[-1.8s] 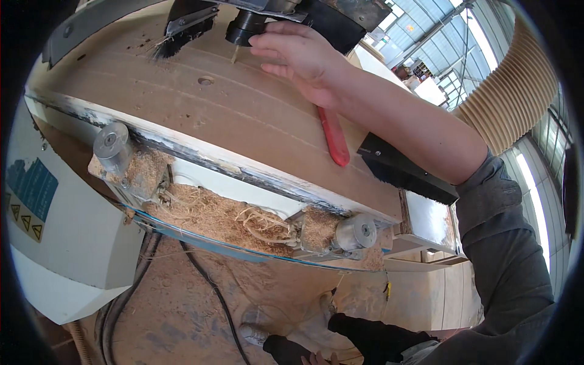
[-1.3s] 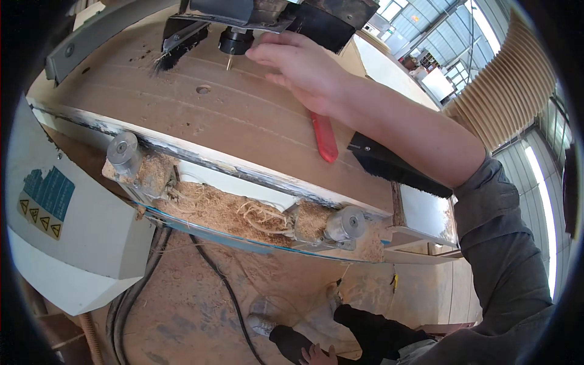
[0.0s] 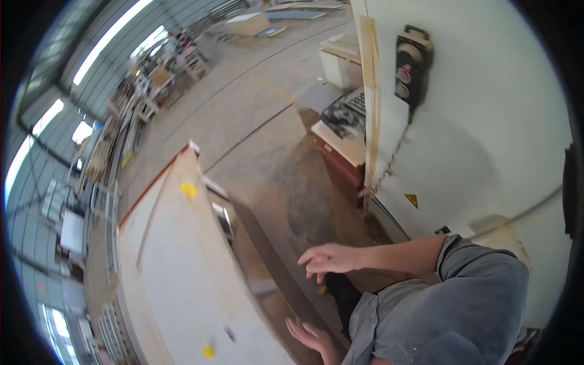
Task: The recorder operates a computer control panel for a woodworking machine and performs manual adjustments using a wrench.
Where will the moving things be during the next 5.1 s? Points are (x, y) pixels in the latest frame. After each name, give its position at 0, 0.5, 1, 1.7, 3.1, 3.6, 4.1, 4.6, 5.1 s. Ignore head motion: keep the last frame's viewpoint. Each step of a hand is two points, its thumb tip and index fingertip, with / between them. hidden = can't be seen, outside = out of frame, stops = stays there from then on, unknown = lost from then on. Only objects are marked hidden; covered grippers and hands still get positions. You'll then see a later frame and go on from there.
black computer mouse: (339, 116) (339, 116) (337, 123) (352, 131) (350, 134) (353, 131) (347, 121) hidden hidden
left hand: (309, 323)/(294, 318) (256, 158)/(254, 145) (305, 111)/(312, 103) (292, 97)/(299, 92) (294, 98)/(301, 96) (295, 104)/(302, 103) (299, 169)/(310, 176) (361, 271)/(367, 276) outside
right hand: (314, 268)/(307, 269) (312, 148)/(316, 144) (335, 123)/(350, 124) (349, 132)/(355, 130) (347, 131)/(352, 129) (347, 123)/(351, 122) (319, 185)/(324, 189) (353, 323)/(355, 323) outside

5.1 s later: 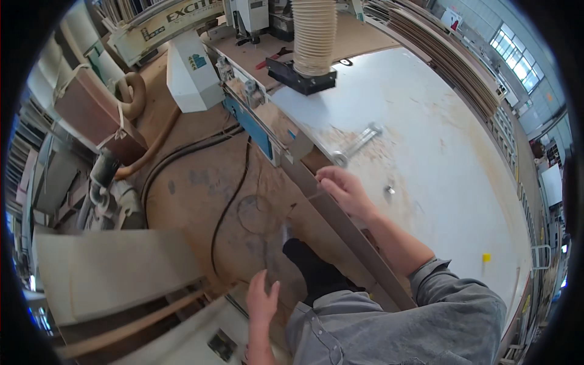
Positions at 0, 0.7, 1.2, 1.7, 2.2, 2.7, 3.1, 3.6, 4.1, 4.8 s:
silver open-end wrench: (357, 145) (357, 145) (357, 145) (357, 145) (357, 145) (357, 145) (357, 145) (357, 145) (364, 150) (220, 69)
left hand: (277, 286)/(266, 274) (234, 189)/(233, 186) (218, 189)/(219, 190) unknown
right hand: (323, 184)/(317, 176) (260, 41)/(265, 40) (261, 45)/(261, 43) (261, 45)/(262, 42) (260, 47)/(262, 43) (258, 46)/(260, 42) (258, 46)/(259, 43) (233, 91)/(232, 88) (352, 173)/(366, 173) (197, 91)/(202, 94)

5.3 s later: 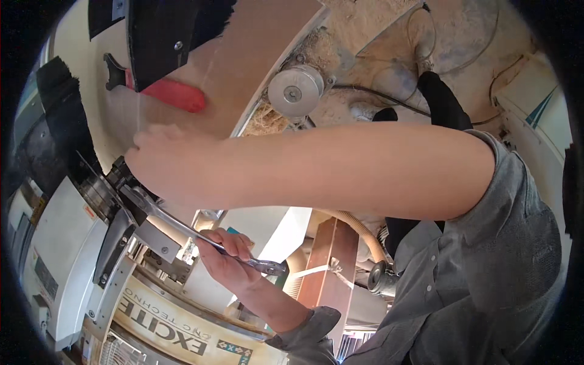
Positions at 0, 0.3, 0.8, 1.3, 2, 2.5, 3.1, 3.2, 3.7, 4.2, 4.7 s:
red-handled collet wrench: (157, 89) (157, 89) (157, 89) (157, 89) (157, 89) (183, 117) (95, 160) (151, 140) (188, 206) (178, 197) (175, 199)
silver open-end wrench: (199, 236) (193, 226) (176, 230) (164, 225) (162, 221) (163, 218) (159, 218) (159, 220) (166, 234) (169, 227) (168, 227)
black collet nut with router bit: (121, 169) (117, 175) (114, 179) (113, 177) (121, 171) stops
left hand: (195, 241)/(215, 239) (183, 228)/(201, 226) (171, 234)/(190, 234) (160, 233)/(177, 232) (154, 223)/(169, 223) (154, 219)/(168, 219) (153, 222)/(168, 221) (153, 224)/(168, 223) (150, 227)/(165, 227) (152, 220)/(165, 216) (152, 223)/(166, 217)
right hand: (163, 177)/(158, 167) (145, 169)/(142, 161) (137, 169)/(136, 164) (135, 170)/(133, 164) (148, 136)/(144, 126) (179, 120)/(175, 108) (221, 169)/(223, 151) (223, 182)/(226, 163) (208, 226)/(207, 209) (197, 218)/(200, 206) (196, 217)/(200, 206)

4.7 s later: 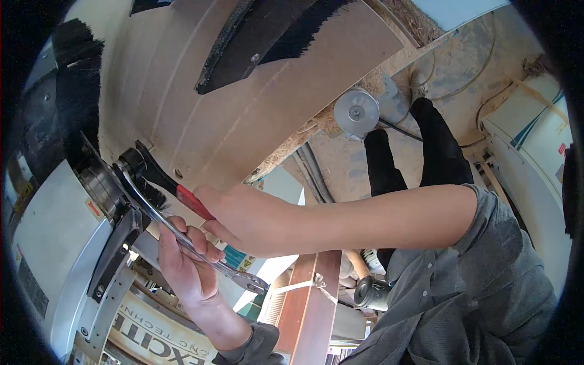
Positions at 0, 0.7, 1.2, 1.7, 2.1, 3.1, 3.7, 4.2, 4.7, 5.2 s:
red-handled collet wrench: (193, 203) (198, 198) (194, 193) (189, 171) (190, 160) (197, 205) (201, 208) (202, 199) (197, 199) (194, 199)
silver open-end wrench: (178, 234) (179, 232) (178, 232) (165, 228) (161, 227) (178, 235) (179, 232) (181, 231) stops
left hand: (159, 228)/(178, 223) (160, 227)/(179, 222) (161, 228)/(181, 223) (164, 231)/(178, 232) (183, 230)/(182, 228) (158, 227)/(178, 219) (161, 220)/(179, 214) (161, 221)/(180, 213) (159, 217)/(180, 216) (165, 217)/(192, 223)
right hand: (215, 224)/(220, 213) (215, 214)/(222, 212) (212, 208)/(222, 213) (219, 189)/(238, 189) (219, 164)/(238, 163) (221, 230)/(224, 218) (227, 229)/(221, 215) (220, 221)/(227, 223) (204, 209)/(204, 229) (206, 209)/(206, 224)

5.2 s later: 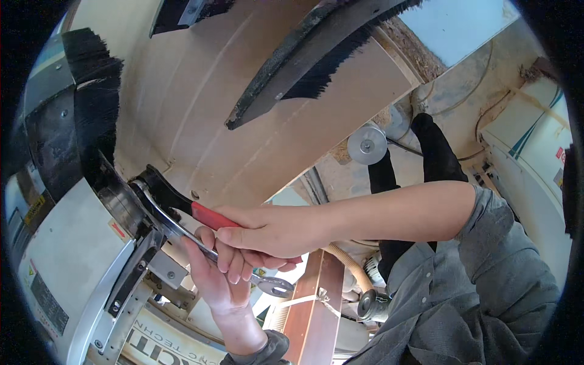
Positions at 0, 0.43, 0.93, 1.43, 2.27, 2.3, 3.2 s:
red-handled collet wrench: (213, 219) (224, 204) (221, 202) (226, 204) (217, 197) (220, 199) (505, 122)
silver open-end wrench: (201, 246) (204, 238) (204, 239) (203, 245) (220, 228) (216, 230) (208, 227)
black collet nut with router bit: (146, 185) (157, 181) (154, 180) (153, 183) (160, 173) (159, 174) (148, 186)
left hand: (182, 235)/(210, 242) (211, 251)/(247, 278) (216, 264)/(243, 276) (224, 263)/(256, 292) (226, 216)/(241, 216) (221, 220)/(237, 219) (200, 218)/(215, 224)
right hand: (227, 230)/(226, 244) (232, 215)/(250, 234) (228, 211)/(266, 234) (242, 225)/(275, 236) (241, 220)/(258, 226) (246, 221)/(262, 229) (502, 162)/(498, 164)

